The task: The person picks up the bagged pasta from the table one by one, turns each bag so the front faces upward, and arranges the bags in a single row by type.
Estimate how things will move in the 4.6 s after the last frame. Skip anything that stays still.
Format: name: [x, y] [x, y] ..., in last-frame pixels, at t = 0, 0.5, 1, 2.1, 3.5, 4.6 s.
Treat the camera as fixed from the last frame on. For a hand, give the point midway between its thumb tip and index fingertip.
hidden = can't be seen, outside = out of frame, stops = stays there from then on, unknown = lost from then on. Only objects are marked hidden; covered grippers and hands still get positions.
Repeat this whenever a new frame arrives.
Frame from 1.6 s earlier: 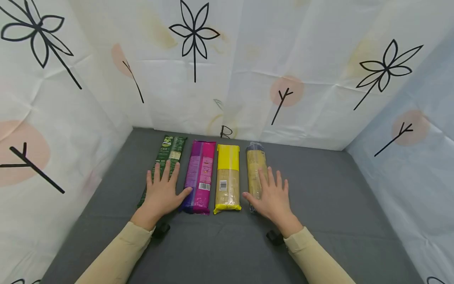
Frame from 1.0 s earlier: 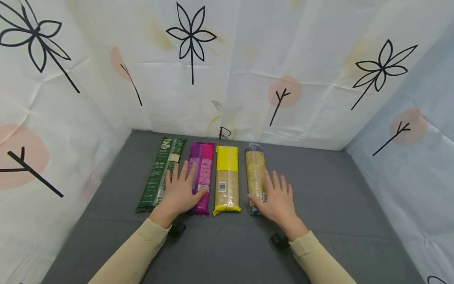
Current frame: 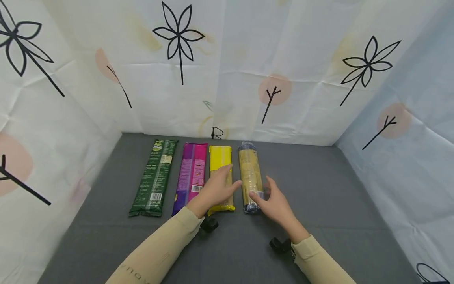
clear spaghetti bag with dark blue label: [250, 177] [250, 177] [252, 177] [251, 177] [242, 168] [256, 179]
left hand: [236, 174] [246, 177] [248, 182] [248, 184] [242, 172] [253, 179]
right hand: [258, 185] [261, 188] [260, 192] [256, 194] [241, 196] [256, 193]

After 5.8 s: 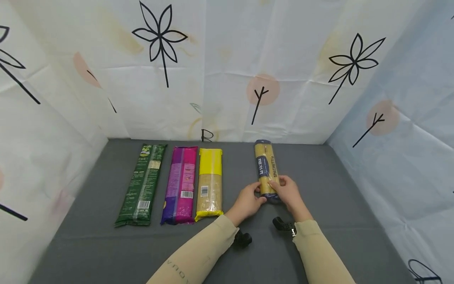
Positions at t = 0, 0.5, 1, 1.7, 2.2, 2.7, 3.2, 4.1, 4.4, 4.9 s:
left hand: [263, 191] [261, 193] [248, 187] [210, 176] [205, 177] [207, 184] [208, 185] [208, 183] [209, 184] [206, 180]
right hand: [273, 180] [273, 181] [273, 173] [238, 181] [228, 187] [224, 191] [223, 193] [219, 197] [217, 198] [213, 194]

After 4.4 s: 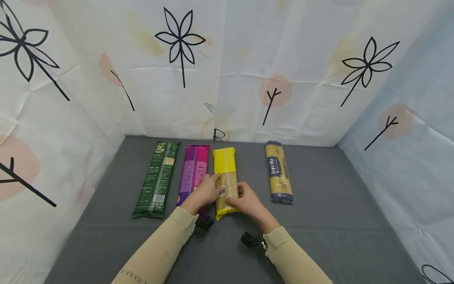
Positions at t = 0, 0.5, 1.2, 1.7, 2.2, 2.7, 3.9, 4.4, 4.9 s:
yellow spaghetti bag: [226, 181] [224, 179] [218, 170] [213, 175] [216, 177] [220, 179] [234, 184] [242, 178] [250, 171]
left hand: [221, 181] [218, 177] [215, 169] [212, 171] [214, 170] [219, 172] [226, 180] [237, 185] [246, 190]
right hand: [228, 195] [225, 190] [222, 192] [214, 202] [225, 190] [231, 188] [240, 191] [248, 183] [254, 176]

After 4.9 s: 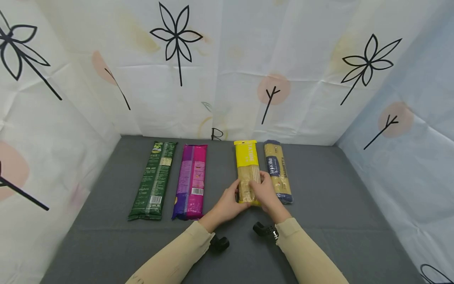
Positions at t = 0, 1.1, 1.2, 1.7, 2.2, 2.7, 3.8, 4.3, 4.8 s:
left hand: [245, 191] [246, 187] [247, 188] [246, 188] [246, 188] [232, 182] [183, 171] [185, 174] [187, 175]
right hand: [253, 176] [255, 174] [255, 175] [255, 175] [256, 173] [246, 169] [212, 180] [204, 186] [203, 190]

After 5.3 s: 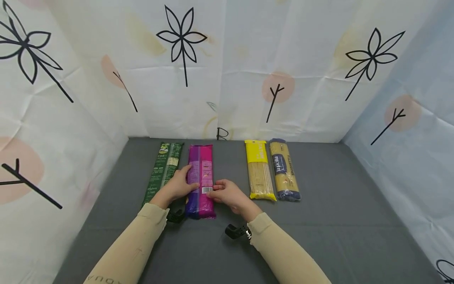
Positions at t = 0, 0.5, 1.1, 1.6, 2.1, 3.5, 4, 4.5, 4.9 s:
pink and purple spaghetti bag: [201, 181] [201, 181] [203, 185] [209, 185] [211, 174] [197, 171] [204, 177] [208, 184] [211, 183]
left hand: [193, 174] [193, 175] [194, 177] [198, 179] [202, 171] [191, 164] [196, 162] [200, 167] [203, 168]
right hand: [209, 189] [207, 190] [206, 191] [209, 189] [213, 179] [207, 185] [219, 182] [215, 193] [218, 193]

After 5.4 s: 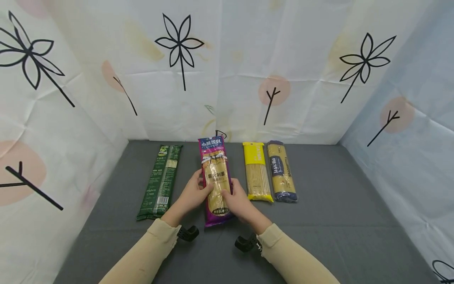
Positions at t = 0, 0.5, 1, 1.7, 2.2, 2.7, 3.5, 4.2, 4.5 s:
pink and purple spaghetti bag: [216, 179] [224, 174] stops
dark green spaghetti bag: [161, 181] [161, 181] [161, 181] [161, 181] [161, 181] [163, 181] [169, 183] [173, 187] [175, 185]
left hand: [207, 176] [218, 188] [217, 186] [203, 184] [172, 179] [158, 179] [163, 185] [168, 186] [170, 182]
right hand: [222, 185] [228, 180] [229, 175] [222, 173] [200, 178] [186, 186] [178, 193] [173, 202] [174, 198]

